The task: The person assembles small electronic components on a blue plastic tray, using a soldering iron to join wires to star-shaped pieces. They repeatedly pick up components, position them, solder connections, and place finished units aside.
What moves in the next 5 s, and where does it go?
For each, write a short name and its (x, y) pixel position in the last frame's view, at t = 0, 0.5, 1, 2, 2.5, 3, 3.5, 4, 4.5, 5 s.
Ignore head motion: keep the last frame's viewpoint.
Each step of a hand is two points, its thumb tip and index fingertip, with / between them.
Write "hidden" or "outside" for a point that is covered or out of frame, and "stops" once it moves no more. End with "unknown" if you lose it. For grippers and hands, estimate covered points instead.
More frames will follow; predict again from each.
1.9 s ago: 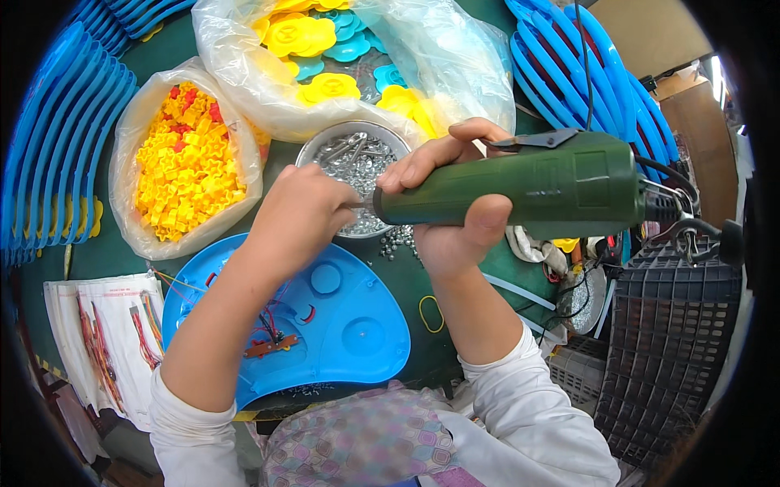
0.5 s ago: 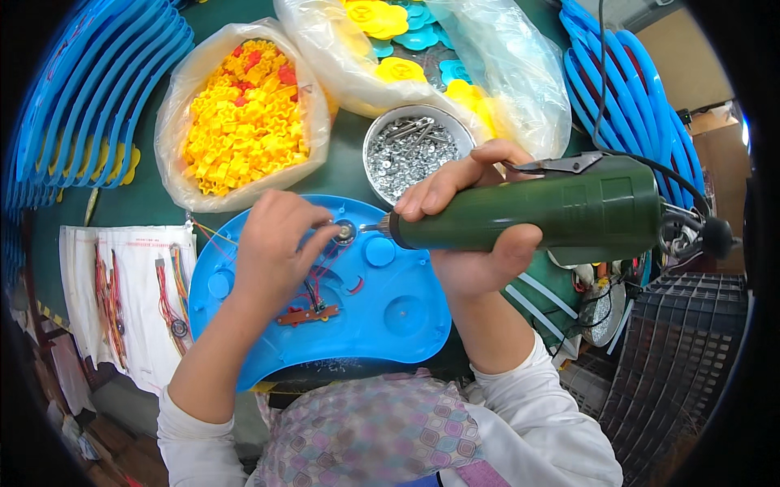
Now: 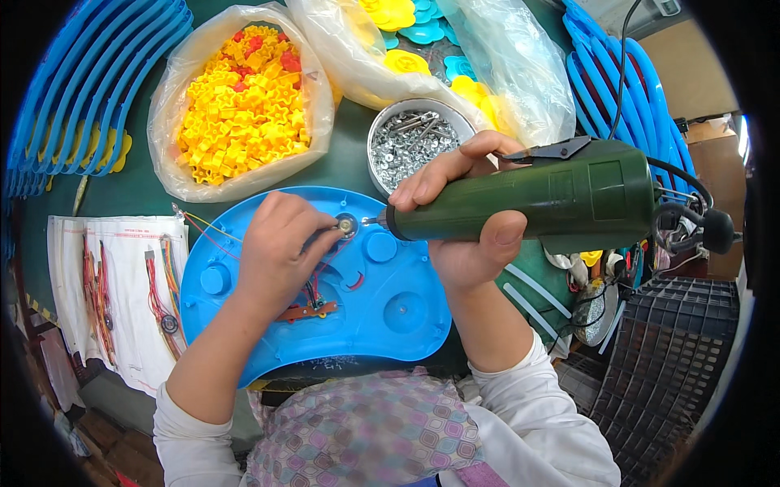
green electric screwdriver: (524, 198) (525, 190) (518, 223) (482, 187) (603, 181) (572, 137) stops
wire harness with circuit strip and speaker: (312, 296) (307, 300) (304, 308) (307, 300) (311, 288) (313, 284) (312, 287) (313, 285) (319, 282) (324, 282)
left hand: (335, 236)/(326, 228) (337, 237)/(329, 230) (325, 239)/(323, 229) (331, 240)/(321, 231) (243, 247)/(253, 223) (273, 292)/(271, 286) (295, 242)/(311, 252) (267, 266)/(259, 247) (271, 276)/(247, 268) (271, 269)/(248, 265)
right hand: (515, 226)/(456, 134) (498, 240)/(409, 116) (526, 279)/(425, 116) (393, 266)/(348, 123) (600, 163)/(584, 150) (382, 239)/(386, 206) (316, 258)/(300, 244) (278, 263)/(262, 249) (275, 253)/(271, 251) (278, 258)/(274, 255)

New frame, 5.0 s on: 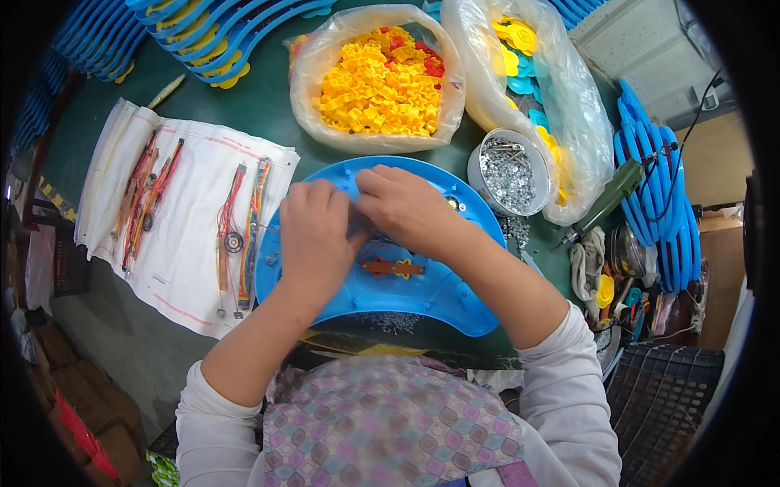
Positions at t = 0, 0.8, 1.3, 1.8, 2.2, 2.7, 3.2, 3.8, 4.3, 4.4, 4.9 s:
blue plastic tray: (380, 243) (380, 243) (380, 243) (387, 246) (334, 99) outside outside stops
yellow plastic flower: hidden hidden hidden hidden hidden hidden hidden (488, 44) (331, 205) (294, 218) (334, 266)
wire harness with circuit strip and speaker: (392, 258) (384, 249) (386, 247) (379, 251) outside outside outside outside outside hidden hidden
left hand: (360, 226)/(347, 213) (372, 228)/(379, 198) (384, 223)/(394, 200) (275, 247)/(263, 203) (160, 171)/(157, 144) (115, 2)/(125, 2) (419, 1)/outside (492, 61)/(480, 45) (318, 201)/(327, 164) (278, 222)/(280, 185) (307, 283)/(320, 284)
right hand: (372, 218)/(369, 214) (400, 203)/(398, 193) (428, 221)/(428, 215) (421, 233)/(425, 227) (468, 217)/(473, 188) (486, 210)/(487, 181) (500, 85)/(507, 65) (510, 87)/(510, 81) (482, 97)/(486, 91) (494, 96)/(499, 92) (513, 217)/(507, 200)

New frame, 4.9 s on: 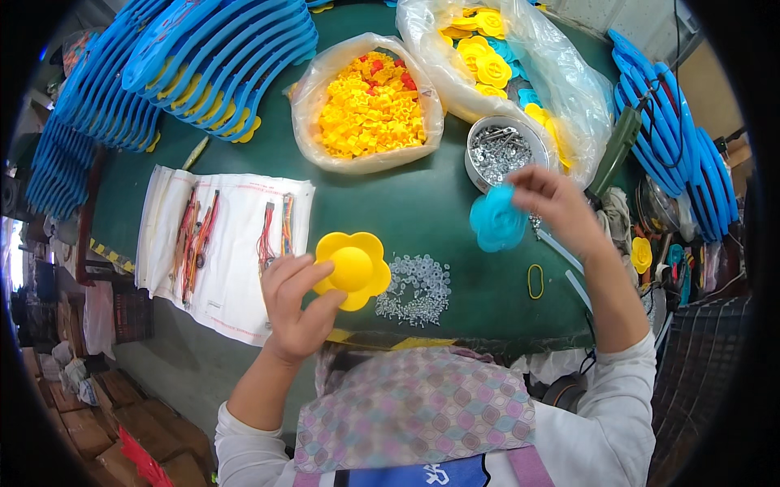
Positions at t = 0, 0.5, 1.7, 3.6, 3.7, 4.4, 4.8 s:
blue plastic tray: hidden hidden (410, 197) (415, 236) (414, 236) (410, 245) (410, 245)
yellow plastic flower: (351, 269) (323, 283) hidden hidden hidden hidden hidden
teal plastic flower: (498, 219) (492, 281) (492, 281) hidden hidden hidden hidden
bunch of red wire harnesses: (195, 241) (195, 241) (195, 241) (195, 241) (195, 241) (200, 230) (221, 257)
left hand: (332, 287)/(339, 285) (309, 281)/(310, 257) (267, 253)/(280, 222) (338, 288)/(307, 257) (340, 288)/(309, 255) (211, 241)/(203, 242) (195, 243)/(187, 243)
right hand: (512, 198)/(506, 183) (599, 170)/(620, 155) (574, 206)/(541, 177) (505, 257)/(516, 215) (507, 256)/(518, 213) (395, 238)/(371, 196) (261, 249)/(241, 235)

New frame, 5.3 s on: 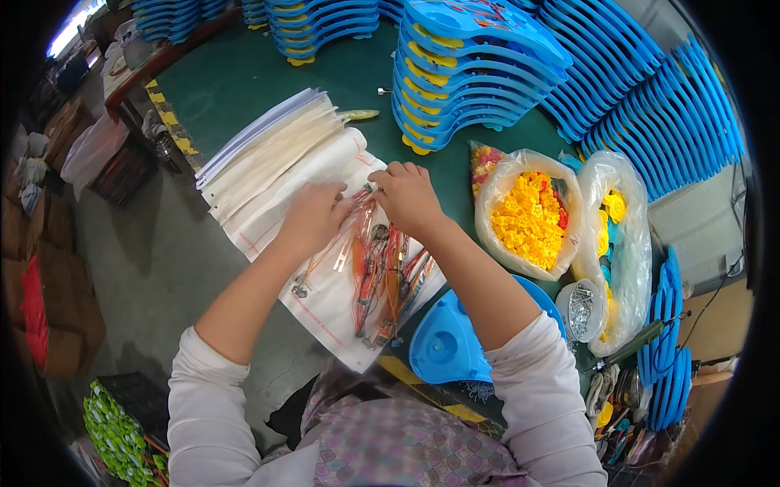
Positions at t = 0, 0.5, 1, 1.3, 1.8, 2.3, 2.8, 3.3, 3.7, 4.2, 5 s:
blue plastic tray: (481, 335) (481, 335) (481, 335) (481, 335) (481, 335) (481, 335) (481, 335) (481, 335) (495, 323) stops
wire harness with circuit strip and speaker: (341, 225) (259, 174) (451, 338) (445, 328) (435, 311) (459, 294) stops
red plastic star: hidden hidden hidden hidden hidden (517, 336) (504, 345) (492, 354) (498, 338) stops
yellow plastic star: hidden hidden hidden hidden hidden (502, 329) (501, 344) (499, 357) (504, 351) (504, 351) (501, 342)
left hand: (345, 204)/(340, 194) (249, 138)/(270, 140) (439, 342)/(453, 342) (431, 354)/(443, 353) (432, 362)/(443, 361) (504, 334)/(507, 308) (490, 343)/(488, 322) (477, 355)/(481, 348) (460, 375)/(474, 361) (468, 363)/(473, 359) (487, 350)/(496, 344)
right hand: (380, 193)/(372, 179) (393, 209)/(388, 181) (507, 223)/(512, 206) (556, 217)/(554, 203) (549, 230)/(546, 220) (503, 338)/(511, 322) (477, 364)/(490, 340) (489, 363)/(495, 350) (489, 392)/(495, 386) (482, 381)/(485, 376) (502, 342)/(503, 338)

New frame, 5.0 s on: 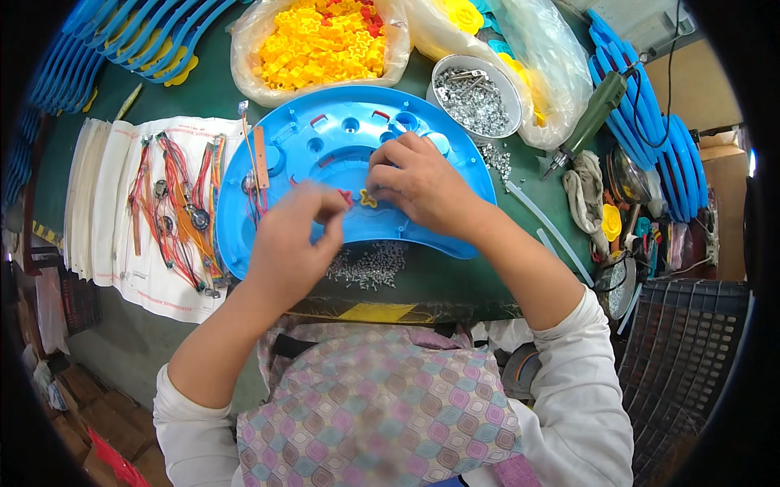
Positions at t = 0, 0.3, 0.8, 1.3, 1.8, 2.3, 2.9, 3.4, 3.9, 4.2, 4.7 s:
green electric screwdriver: (594, 114) (594, 114) (594, 114) (594, 114) (597, 120) (640, 136) (540, 263) (549, 287) (535, 277) (530, 278) (559, 275)
wire harness with circuit strip and speaker: (255, 180) (255, 180) (255, 180) (255, 180) (255, 180) (255, 180) (255, 180) (255, 180) (255, 180) (255, 180) (261, 163)
left hand: (340, 222)/(343, 208) (343, 217)/(349, 207) (341, 202)/(340, 193) (337, 207)/(337, 195) (326, 211)/(329, 201) (330, 207)/(328, 199) (367, 255)/(371, 242) (388, 292)/(388, 282) (371, 287)/(373, 274) (364, 287)/(363, 271) (271, 186)/(256, 174)
right hand: (380, 197)/(375, 191) (383, 196)/(376, 192) (378, 199)/(380, 196) (373, 200)/(371, 185) (603, 127)/(608, 131) (656, 145)/(626, 111) (551, 313)/(456, 215) (573, 369)/(486, 223) (583, 363)/(482, 204) (581, 368)/(471, 197) (588, 372)/(506, 195)

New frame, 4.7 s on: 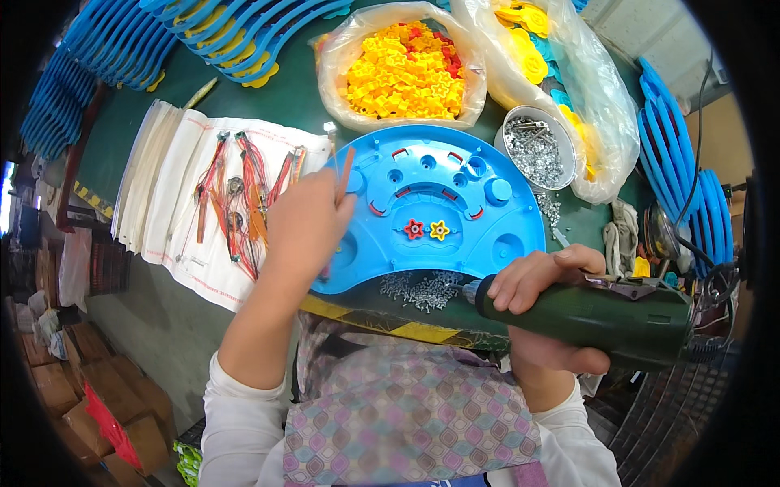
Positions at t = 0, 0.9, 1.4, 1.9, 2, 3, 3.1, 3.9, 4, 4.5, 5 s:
green electric screwdriver: (591, 317) (614, 261) (589, 234) (572, 224) (573, 236) (485, 324) (508, 326) (565, 249) (561, 246) (535, 217) (526, 294)
wire harness with circuit strip and speaker: (341, 180) (420, 229) (429, 230) (431, 232) (433, 231) (435, 229) (435, 229) (434, 231) (429, 230) (352, 212) (431, 230)
left hand: (347, 202)/(334, 189) (415, 236)/(420, 223) (415, 240)/(421, 227) (417, 239)/(420, 230) (418, 239)/(422, 229) (427, 228)/(429, 223) (423, 227)/(427, 223) (424, 245)/(421, 235) (423, 242)/(421, 231) (422, 235)/(413, 232) (415, 241)/(413, 231)
right hand: (601, 395)/(560, 249) (643, 339)/(578, 176) (582, 278)/(527, 170) (593, 305)/(505, 158) (609, 324)/(517, 168) (475, 392)/(453, 247) (504, 402)/(477, 248) (587, 341)/(534, 182) (571, 323)/(519, 178) (513, 298)/(462, 172) (538, 374)/(485, 238)

